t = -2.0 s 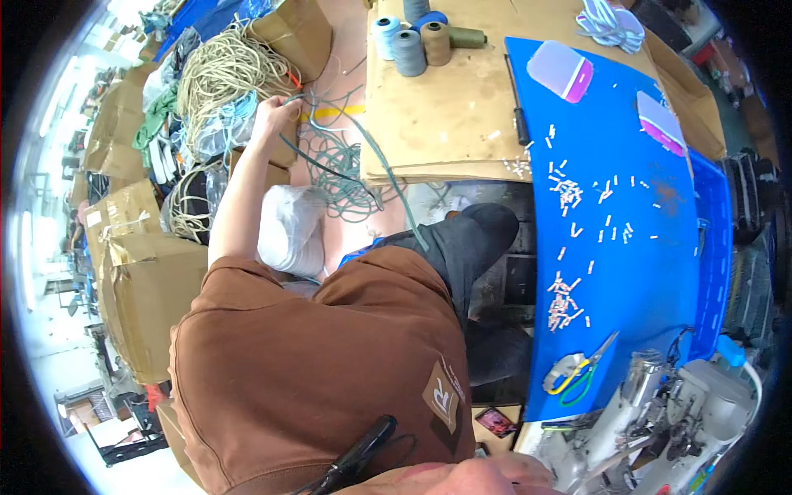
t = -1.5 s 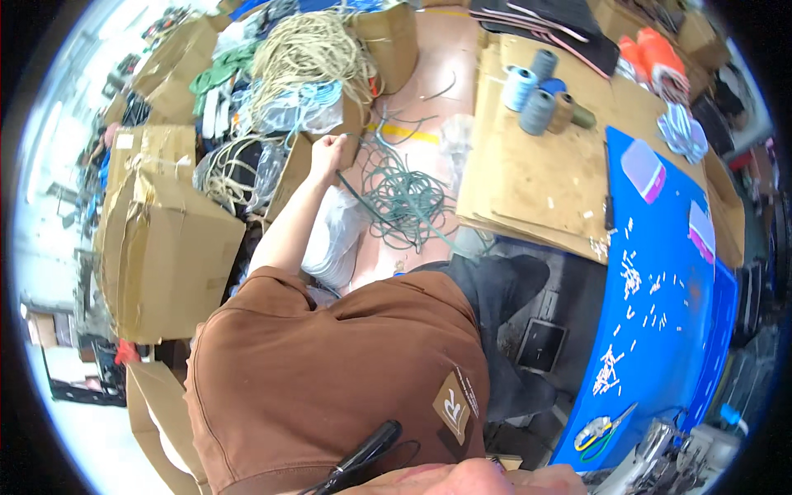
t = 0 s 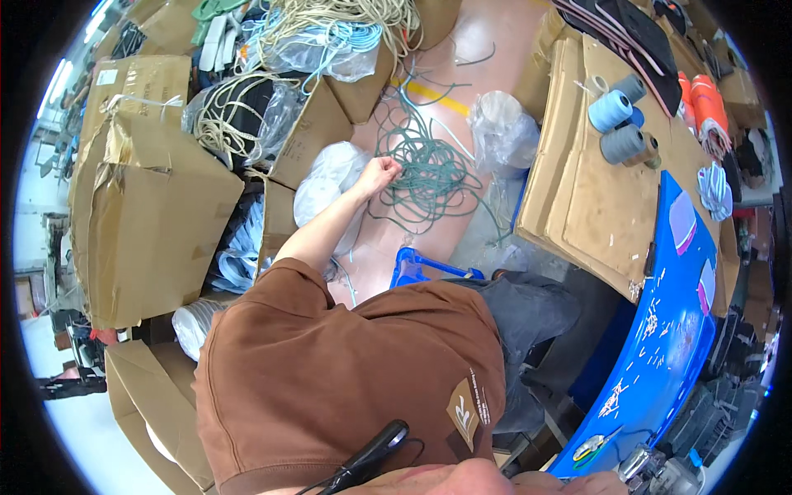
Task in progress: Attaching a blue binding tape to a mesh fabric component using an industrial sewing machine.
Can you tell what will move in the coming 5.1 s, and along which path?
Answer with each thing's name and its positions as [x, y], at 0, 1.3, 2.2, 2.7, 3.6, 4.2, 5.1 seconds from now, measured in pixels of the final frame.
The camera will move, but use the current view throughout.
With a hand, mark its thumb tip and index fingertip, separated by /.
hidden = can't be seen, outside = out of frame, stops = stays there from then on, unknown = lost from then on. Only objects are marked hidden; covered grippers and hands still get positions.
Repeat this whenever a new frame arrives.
dark green binding tape: [423, 176] [428, 173] [415, 153] [420, 163] stops
light blue binding tape: [340, 40] [340, 40] [340, 40] [337, 43] [381, 102] [444, 169] [493, 169]
left hand: [400, 167]/[399, 174] [393, 204]/[390, 206] [359, 119]/[354, 119] [328, 91]/[323, 91] [400, 139]/[397, 140] [498, 325]/[516, 309] [522, 212]/[518, 232]
right hand: outside outside [540, 334]/[551, 331] [540, 355]/[550, 355] [541, 354]/[550, 347] [491, 238]/[490, 239] [554, 319]/[548, 313]

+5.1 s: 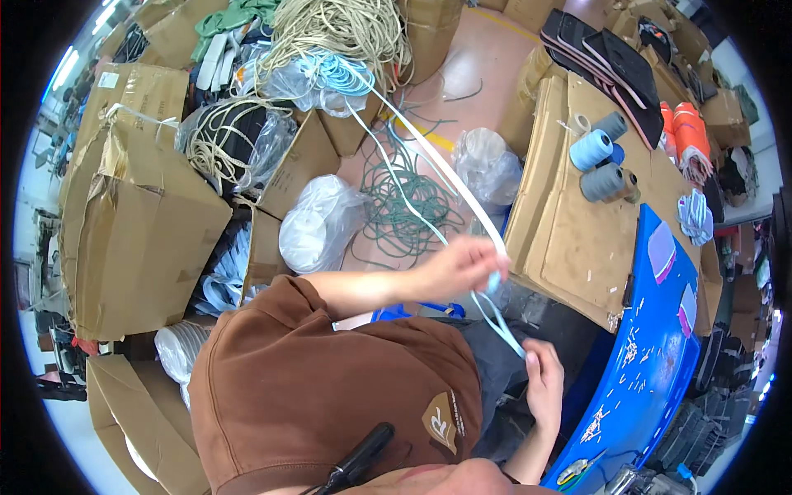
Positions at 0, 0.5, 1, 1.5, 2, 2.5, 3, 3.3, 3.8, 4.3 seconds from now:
light blue binding tape: [476, 213] [441, 245] [490, 241] [526, 272] [518, 259] [472, 208] [485, 223] [446, 242] [476, 259] [579, 280]
left hand: [503, 255]/[498, 274] [494, 364]/[497, 357] [480, 247]/[496, 249] [490, 246]/[506, 244] [482, 222]/[483, 235] [494, 256]/[491, 257] [511, 311]/[508, 311] [489, 398]/[489, 390] [386, 111]/[397, 112] [524, 290]/[523, 302]
right hand: [532, 354]/[527, 348] [470, 304]/[464, 291] [524, 307]/[512, 306] [531, 312]/[541, 297] [531, 302]/[516, 307] [584, 468]/[595, 474] [587, 433]/[597, 432] [477, 289]/[467, 287] [549, 386]/[538, 395] [583, 466]/[596, 473]

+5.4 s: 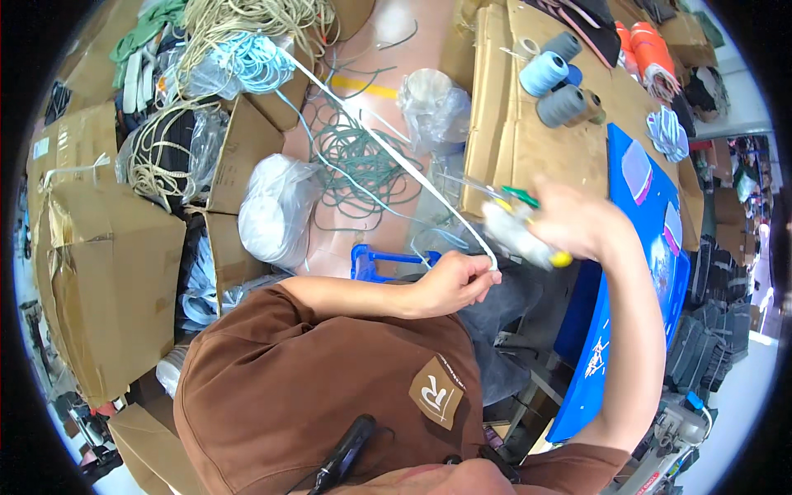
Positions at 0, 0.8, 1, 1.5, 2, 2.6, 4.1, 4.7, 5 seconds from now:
light blue binding tape: [436, 196] [420, 202] [408, 207] [335, 157] [310, 156] [315, 183] [577, 371] [601, 376] [607, 377]
scissors with yellow and green handles: [510, 213] [432, 186] [431, 183] [392, 178] [358, 191] [355, 192] [579, 421] stops
left hand: [496, 275]/[490, 287] [487, 285]/[477, 291] [464, 295]/[462, 292] [339, 166]/[351, 179] [307, 169]/[317, 188] [285, 166]/[296, 185] [403, 247]/[399, 243] [475, 249]/[465, 251] [537, 255]/[529, 259]
right hand: [530, 232]/[545, 211] [446, 189]/[456, 172] [429, 201]/[454, 187] [369, 182]/[390, 197] [340, 204]/[375, 210] [339, 202]/[368, 215] [597, 375]/[596, 369] [613, 388]/[612, 386] [615, 395]/[615, 393]

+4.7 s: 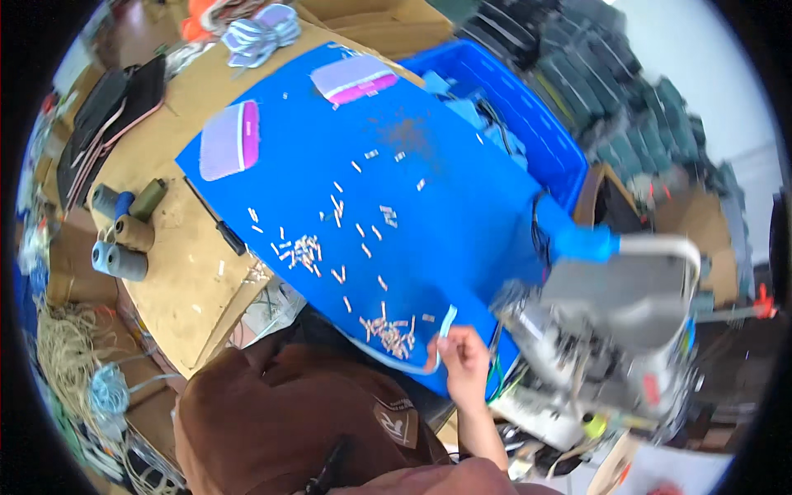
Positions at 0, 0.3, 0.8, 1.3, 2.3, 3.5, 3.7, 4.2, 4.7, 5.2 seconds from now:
light blue binding tape: [396, 364] [378, 383] [399, 388] [421, 403] [442, 389] [449, 398] [452, 399] [465, 395] [486, 364] [476, 347]
purple mesh fabric piece: [230, 140] [230, 140] [240, 130] [238, 145] [429, 355] [436, 359] [440, 355] [442, 322] [466, 304] [463, 293]
left hand: [289, 317]/[290, 323] [267, 316]/[272, 319] [226, 143]/[219, 139] [227, 125]/[231, 107] [433, 336]/[451, 332] [446, 354]/[452, 345] [453, 351]/[457, 342] [486, 315]/[488, 305] [518, 282]/[529, 277] [520, 266]/[542, 257]
right hand: [441, 346]/[440, 342] [428, 374]/[430, 368] [425, 385]/[426, 382] [439, 397]/[446, 398] [456, 361]/[464, 364] [471, 365]/[477, 361] [473, 364]/[478, 360] [478, 350]/[472, 350] [509, 323]/[497, 323] [504, 315]/[496, 310]

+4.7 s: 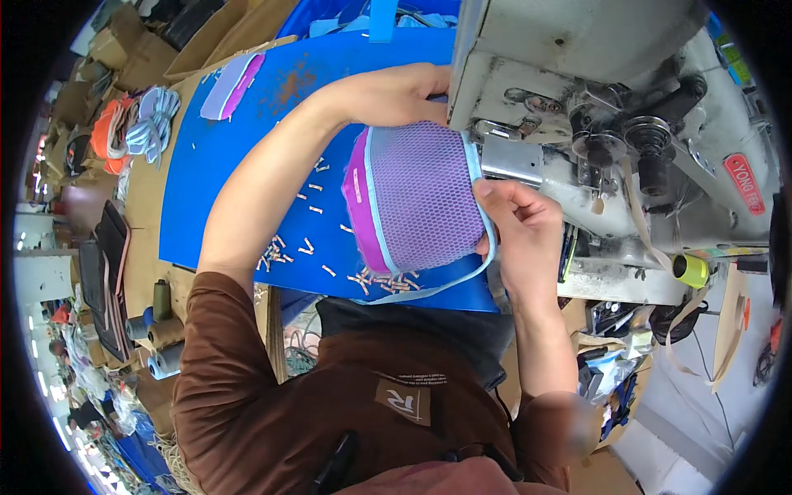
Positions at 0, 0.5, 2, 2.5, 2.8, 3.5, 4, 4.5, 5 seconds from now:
light blue binding tape: [488, 254] [463, 238] [431, 237] [414, 223] [424, 232] [447, 245] [432, 229] [423, 217] [416, 213]
purple mesh fabric piece: [412, 196] [403, 185] [438, 149] [446, 134] [441, 134] [434, 154] [442, 143] [437, 136] [436, 130]
left hand: [459, 129]/[476, 115] [448, 110]/[465, 81] [445, 207]/[459, 193] [443, 183]/[452, 172] [441, 195]/[460, 181] [447, 216]/[460, 209] [435, 199]/[459, 190] [446, 178]/[462, 163] [442, 178]/[457, 168]
right hand: [480, 184]/[467, 193] [466, 178]/[458, 178] [449, 183]/[452, 187] [426, 183]/[434, 198] [445, 186]/[448, 195] [467, 187]/[461, 201] [462, 181]/[453, 188] [435, 183]/[441, 191] [419, 186]/[429, 196]

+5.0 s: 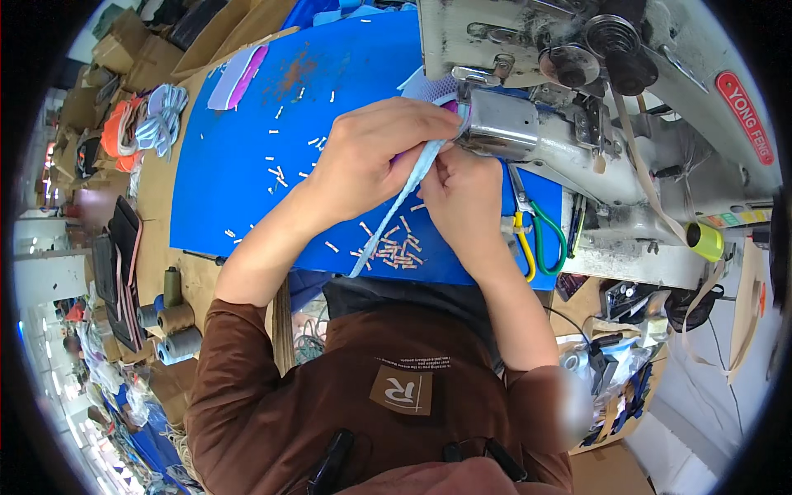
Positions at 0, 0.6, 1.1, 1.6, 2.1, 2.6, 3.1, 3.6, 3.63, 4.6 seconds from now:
light blue binding tape: [413, 179] [424, 179] [434, 188] [440, 206] [436, 210] [432, 193] [410, 181] stops
purple mesh fabric piece: [429, 97] [430, 110] [444, 174] [444, 133] [444, 119] [445, 107] [448, 103] [451, 98] [451, 99] [441, 96]
left hand: [437, 141]/[450, 129] [430, 149]/[451, 134] [442, 166]/[457, 144] [440, 182]/[460, 162] [446, 196]/[455, 167] [444, 171]/[453, 146] [435, 147]/[447, 125] [437, 134]/[450, 117] stops
right hand: [418, 155]/[428, 165] [431, 153]/[433, 164] [461, 144]/[447, 156] [466, 164]/[463, 154] [466, 161]/[464, 144] [452, 160]/[452, 166] [429, 158]/[442, 166] [420, 152]/[433, 164] [421, 151]/[435, 163] [425, 158]/[436, 169]

